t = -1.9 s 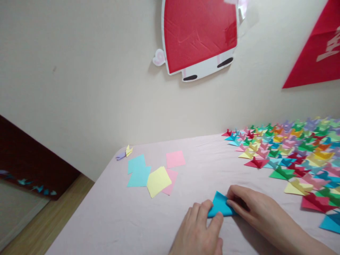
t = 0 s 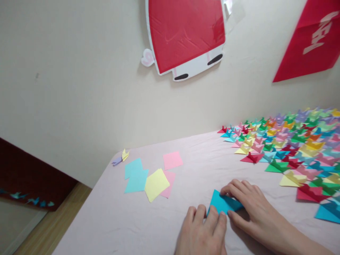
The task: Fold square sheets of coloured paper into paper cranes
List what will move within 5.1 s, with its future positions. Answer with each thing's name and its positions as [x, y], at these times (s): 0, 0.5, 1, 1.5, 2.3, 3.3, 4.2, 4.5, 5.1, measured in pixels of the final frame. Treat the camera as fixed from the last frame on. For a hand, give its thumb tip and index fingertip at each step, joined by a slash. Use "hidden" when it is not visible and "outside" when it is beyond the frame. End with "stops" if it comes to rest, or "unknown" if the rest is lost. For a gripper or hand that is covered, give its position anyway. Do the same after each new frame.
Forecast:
bright blue origami paper: [221, 204] [223, 205] [221, 209] [221, 206] [214, 196] stops
left hand: [221, 227]/[224, 213] [212, 234]/[206, 219] [211, 235]/[204, 196] [234, 249]/[217, 205] [225, 235]/[212, 200] [226, 228]/[217, 203] [227, 225]/[216, 203] [228, 225]/[216, 204] [223, 225]/[207, 211]
right hand: [232, 209]/[222, 201] [250, 210]/[227, 192] [241, 213]/[223, 202] [225, 187]/[219, 197] [221, 189]/[225, 196] [220, 187]/[220, 192] [221, 198]/[213, 186] [220, 199]/[212, 185] [236, 200]/[215, 183]

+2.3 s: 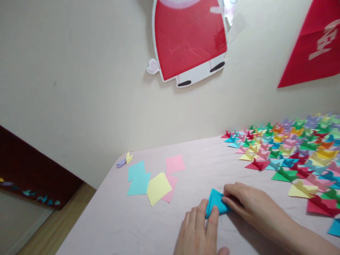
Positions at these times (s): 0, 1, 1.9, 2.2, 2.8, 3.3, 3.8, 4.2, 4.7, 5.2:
bright blue origami paper: [217, 203] [217, 202] [218, 201] [218, 201] [218, 203] [218, 202] [222, 212] [223, 212] [215, 202] [215, 203]
left hand: [229, 245]/[215, 207] [229, 238]/[220, 210] [230, 235]/[218, 211] [231, 235]/[218, 212] [226, 234]/[209, 218] [210, 230]/[200, 210] [228, 247]/[215, 202] [218, 230]/[217, 209] [217, 224]/[220, 214] [218, 225]/[218, 216]
right hand: [224, 196]/[228, 204] [223, 194]/[223, 199] [224, 206]/[216, 193] [223, 206]/[215, 192] [239, 208]/[218, 189] [239, 206]/[220, 192] [235, 207]/[224, 214] [234, 220]/[230, 220] [222, 199]/[224, 202] [221, 198]/[215, 197]

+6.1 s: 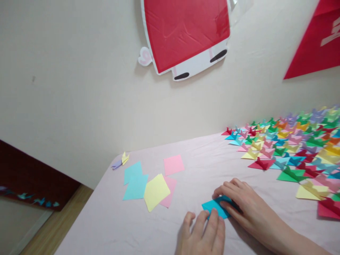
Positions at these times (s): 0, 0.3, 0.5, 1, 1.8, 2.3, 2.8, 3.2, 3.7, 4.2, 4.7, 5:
bright blue origami paper: [217, 208] [219, 207] [219, 207] [220, 209] [223, 224] [216, 223] [213, 216] stops
left hand: [220, 228]/[220, 219] [218, 230]/[220, 219] [219, 232]/[221, 221] [217, 234]/[209, 226] [215, 227]/[216, 230] [206, 233]/[210, 240] [213, 240]/[215, 227] [212, 237]/[215, 225] [213, 238]/[216, 226] [214, 238]/[216, 229] outside/[215, 227] outside/[205, 230]
right hand: [221, 202]/[216, 204] [222, 209]/[215, 203] [225, 212]/[214, 201] [244, 214]/[217, 187] outside/[230, 243] [228, 234]/[233, 243] [217, 206]/[219, 212] [216, 204]/[217, 210] [216, 204]/[218, 211] [217, 206]/[215, 210] [225, 223]/[211, 210] [239, 224]/[215, 205]

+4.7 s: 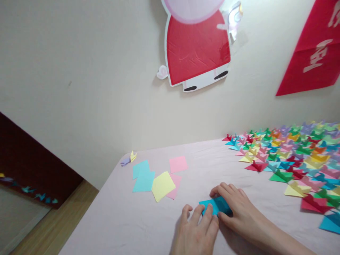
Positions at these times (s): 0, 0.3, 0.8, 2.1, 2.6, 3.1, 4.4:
bright blue origami paper: [215, 206] [215, 207] [213, 207] [206, 182] [210, 191] [213, 194] [210, 192]
left hand: [225, 237]/[215, 217] outside/[206, 218] [207, 228]/[198, 201] [207, 184]/[194, 169] [216, 194]/[207, 179] [213, 190]/[210, 186] [208, 186]/[205, 188]
right hand: [224, 213]/[212, 202] [236, 214]/[215, 198] [232, 217]/[213, 196] [218, 183]/[214, 182] [216, 185]/[215, 189] stops

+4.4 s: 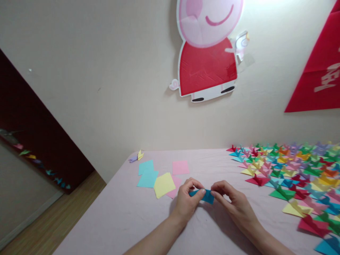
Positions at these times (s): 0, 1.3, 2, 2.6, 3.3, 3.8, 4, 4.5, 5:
bright blue origami paper: [206, 196] [207, 194] [210, 190] [209, 191] [209, 198] [207, 192] [210, 197] [213, 207] [213, 205]
left hand: [205, 190]/[203, 192] [200, 184]/[198, 187] [205, 193]/[208, 198] [207, 193]/[210, 196] [206, 190]/[205, 196] [209, 194]/[209, 196] [212, 197]/[211, 202] [207, 215]/[212, 208] [216, 237]/[218, 216]
right hand: [213, 192]/[212, 194] [213, 190]/[215, 196] [215, 191]/[209, 188] [211, 192]/[211, 195] [211, 192]/[209, 191] [211, 190]/[212, 191] [210, 190]/[211, 195] [212, 195]/[212, 199] [214, 200]/[212, 197]

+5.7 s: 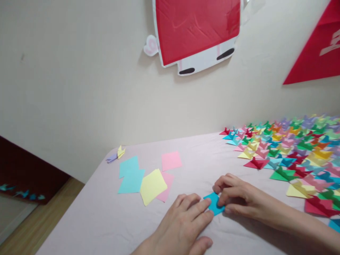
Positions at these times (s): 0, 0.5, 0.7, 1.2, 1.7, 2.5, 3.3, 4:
bright blue origami paper: [215, 203] [214, 203] [213, 203] [213, 203] [213, 205] [212, 204] [214, 203] [211, 211]
left hand: [213, 246]/[215, 217] [211, 247]/[212, 217] [215, 247]/[213, 216] [218, 246]/[213, 217] [218, 248]/[212, 218] [225, 251]/[214, 216] [219, 249]/[217, 214] [211, 227]/[210, 212]
right hand: [223, 210]/[221, 212] [221, 206]/[222, 213] [218, 201]/[222, 209] [217, 199]/[222, 208] [215, 196]/[217, 203] [215, 197]/[216, 203] [219, 195]/[213, 192] [219, 210]/[215, 216]

